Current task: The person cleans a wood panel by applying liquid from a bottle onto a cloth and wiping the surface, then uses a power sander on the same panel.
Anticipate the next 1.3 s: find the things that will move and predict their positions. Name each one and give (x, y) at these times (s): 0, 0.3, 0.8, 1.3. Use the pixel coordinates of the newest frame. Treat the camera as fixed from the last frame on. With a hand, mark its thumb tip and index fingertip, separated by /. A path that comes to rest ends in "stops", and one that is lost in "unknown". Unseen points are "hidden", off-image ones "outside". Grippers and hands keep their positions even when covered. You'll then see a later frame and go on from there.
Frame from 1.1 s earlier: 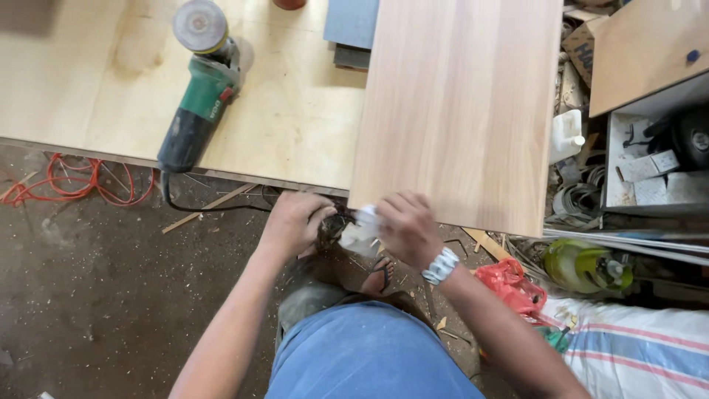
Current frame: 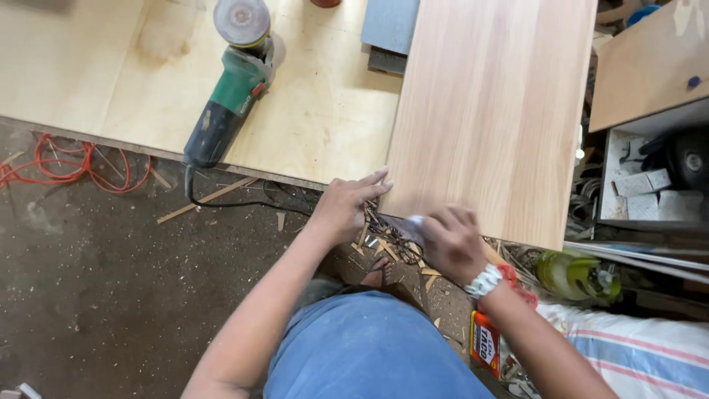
white cloth: (408, 228) (403, 232) (401, 230) (382, 226)
right hand: (421, 227)/(424, 231) (435, 232)/(442, 238) (439, 231)/(449, 238) (399, 225)/(402, 223)

